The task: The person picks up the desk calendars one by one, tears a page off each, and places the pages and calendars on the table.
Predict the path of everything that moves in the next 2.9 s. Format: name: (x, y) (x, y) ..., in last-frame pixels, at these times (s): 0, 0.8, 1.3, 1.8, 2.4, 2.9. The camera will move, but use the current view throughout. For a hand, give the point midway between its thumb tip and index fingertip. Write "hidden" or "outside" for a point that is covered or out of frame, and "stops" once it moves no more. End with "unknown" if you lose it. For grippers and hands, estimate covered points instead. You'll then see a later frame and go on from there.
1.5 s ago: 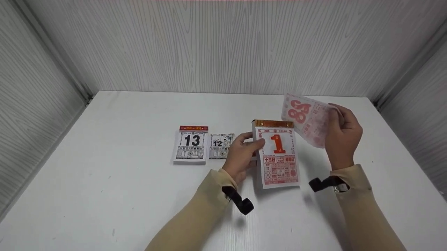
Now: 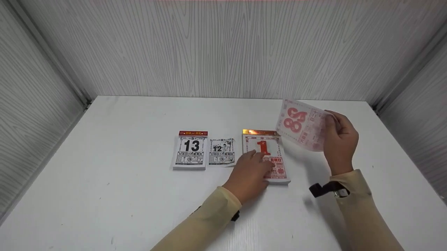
thin calendar page with red 28: (304, 125) (303, 125) (301, 126) (299, 130) (320, 122) (309, 149)
right hand: (322, 110) (323, 110) (319, 111) (318, 114) (327, 115) (293, 157)

